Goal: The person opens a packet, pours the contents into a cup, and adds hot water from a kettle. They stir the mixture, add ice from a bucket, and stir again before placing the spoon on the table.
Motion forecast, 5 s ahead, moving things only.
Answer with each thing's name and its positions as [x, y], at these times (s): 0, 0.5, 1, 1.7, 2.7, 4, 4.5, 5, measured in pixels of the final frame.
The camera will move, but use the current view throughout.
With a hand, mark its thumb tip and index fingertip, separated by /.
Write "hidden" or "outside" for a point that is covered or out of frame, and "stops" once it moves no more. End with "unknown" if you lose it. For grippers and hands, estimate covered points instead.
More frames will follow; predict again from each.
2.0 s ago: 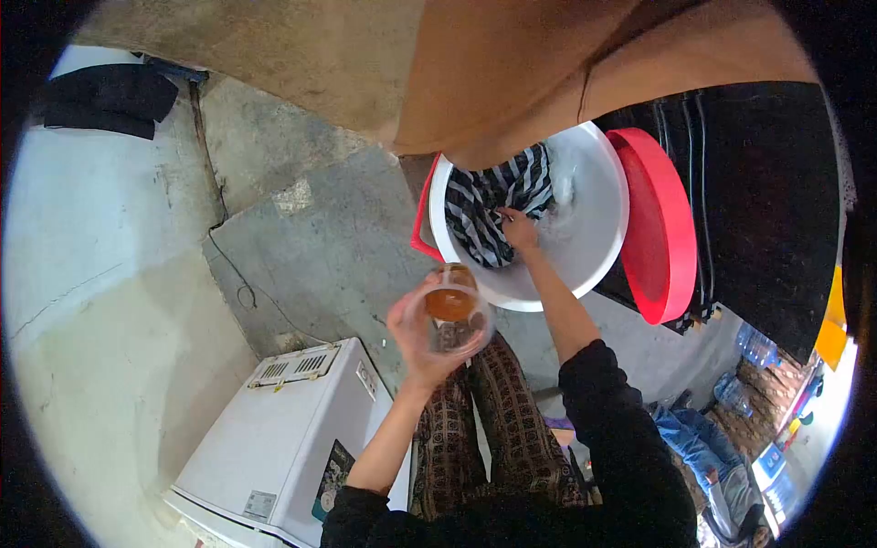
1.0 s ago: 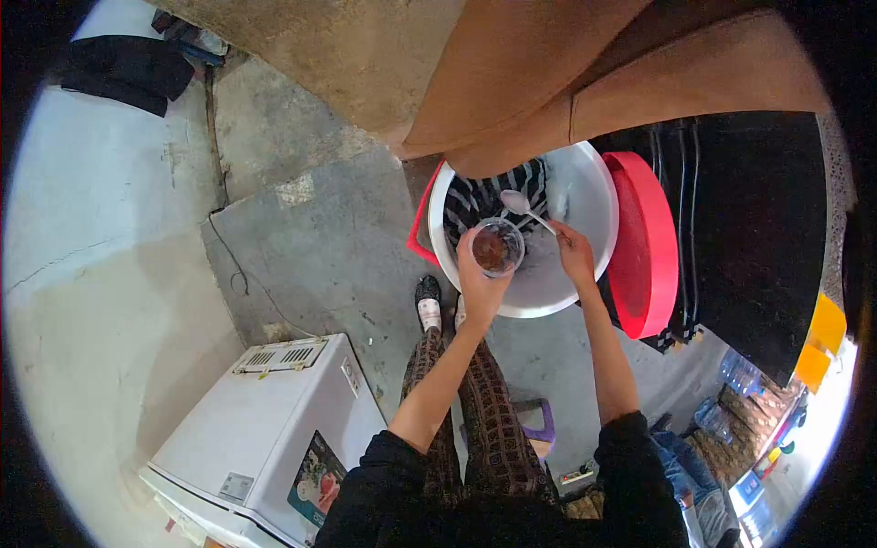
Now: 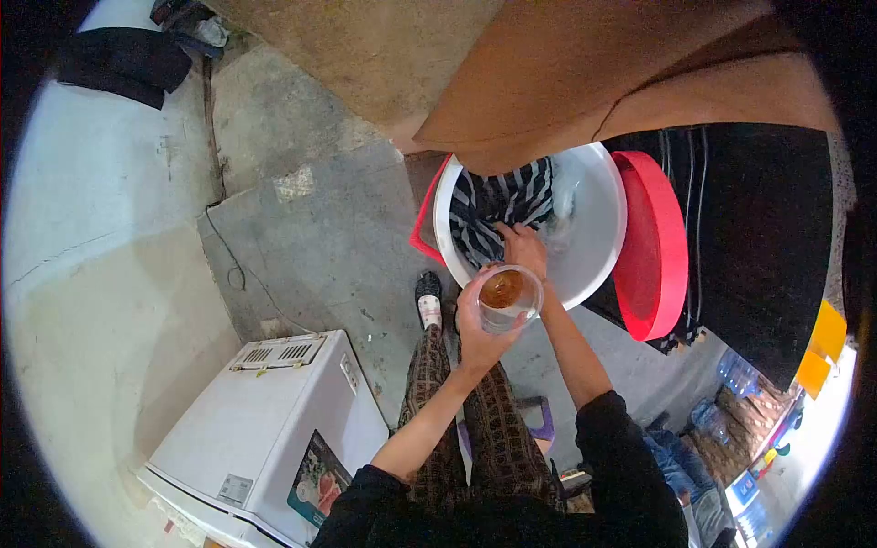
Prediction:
clear plastic cup of brown tea: [507, 296] [501, 287] [502, 279] [507, 239] [509, 286] [498, 247] [500, 258] [505, 278]
metal spoon: [519, 206] [509, 208] [500, 209] [551, 218] hidden [541, 229] [520, 203] [522, 198]
left hand: [526, 314]/[485, 274] [518, 306]/[485, 265] [516, 297]/[487, 254] [526, 256]/[489, 220] [523, 306]/[486, 264] [517, 259]/[475, 229] [516, 275]/[474, 241] [521, 299]/[480, 262]
right hand: [512, 239]/[502, 224] [513, 219]/[505, 209] [521, 221]/[514, 211] [587, 242]/[579, 226] [529, 233]/[521, 215] [578, 253]/[571, 238] [545, 224]/[543, 210] [539, 212]/[536, 201]

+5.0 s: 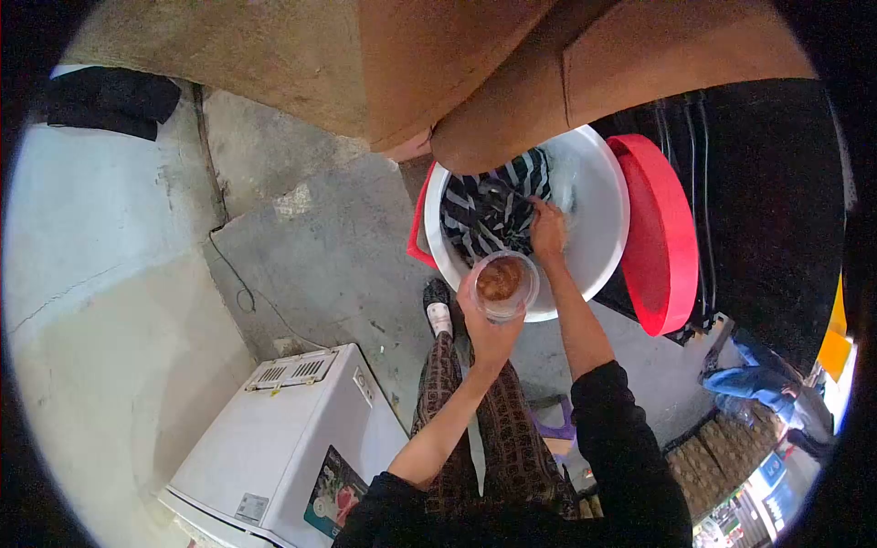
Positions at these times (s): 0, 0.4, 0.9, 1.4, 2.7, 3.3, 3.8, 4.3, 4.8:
clear plastic cup of brown tea: [503, 284] [504, 282] [499, 265] [544, 285] hidden hidden hidden hidden hidden
metal spoon: [518, 196] [502, 215] [518, 198] [610, 289] hidden hidden hidden hidden hidden
left hand: [522, 303]/[474, 269] [522, 302]/[473, 266] [523, 284]/[473, 248] [563, 307]/[511, 252] unknown
right hand: [537, 209]/[533, 197] [519, 218]/[514, 212] [549, 212]/[542, 205] [661, 316]/[655, 297] unknown

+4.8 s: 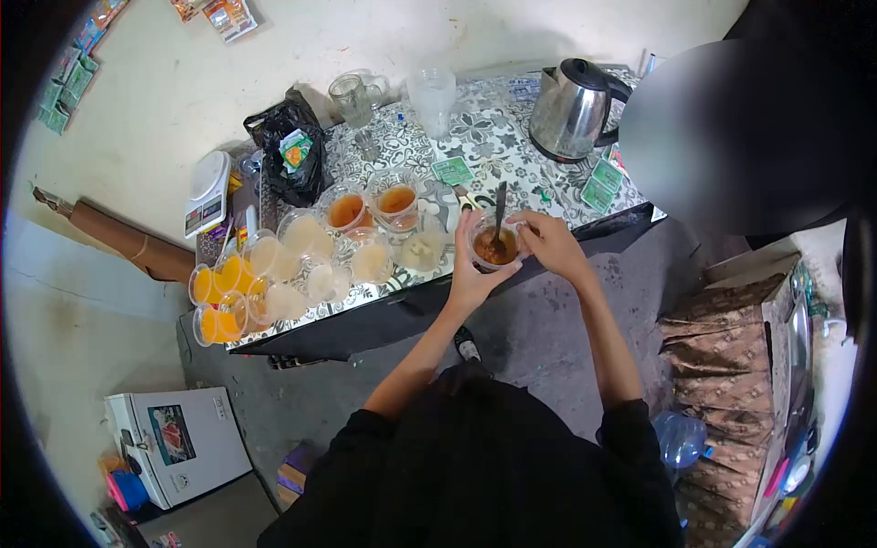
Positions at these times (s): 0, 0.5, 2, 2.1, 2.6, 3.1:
clear plastic cup of brown tea: [495, 244] [506, 178] [441, 187] stops
metal spoon: [499, 216] [515, 153] [452, 164] [469, 160] [528, 173] [541, 162]
left hand: [519, 266]/[469, 211] [510, 240]/[488, 209] [483, 226]/[431, 201] [487, 228]/[431, 204] [500, 251]/[465, 218] [507, 247]/[490, 218]
right hand: [522, 229]/[511, 224] [533, 163]/[522, 160] [454, 157]/[449, 152] [471, 158]/[463, 152] [566, 172]/[556, 171] [562, 193]/[553, 179]

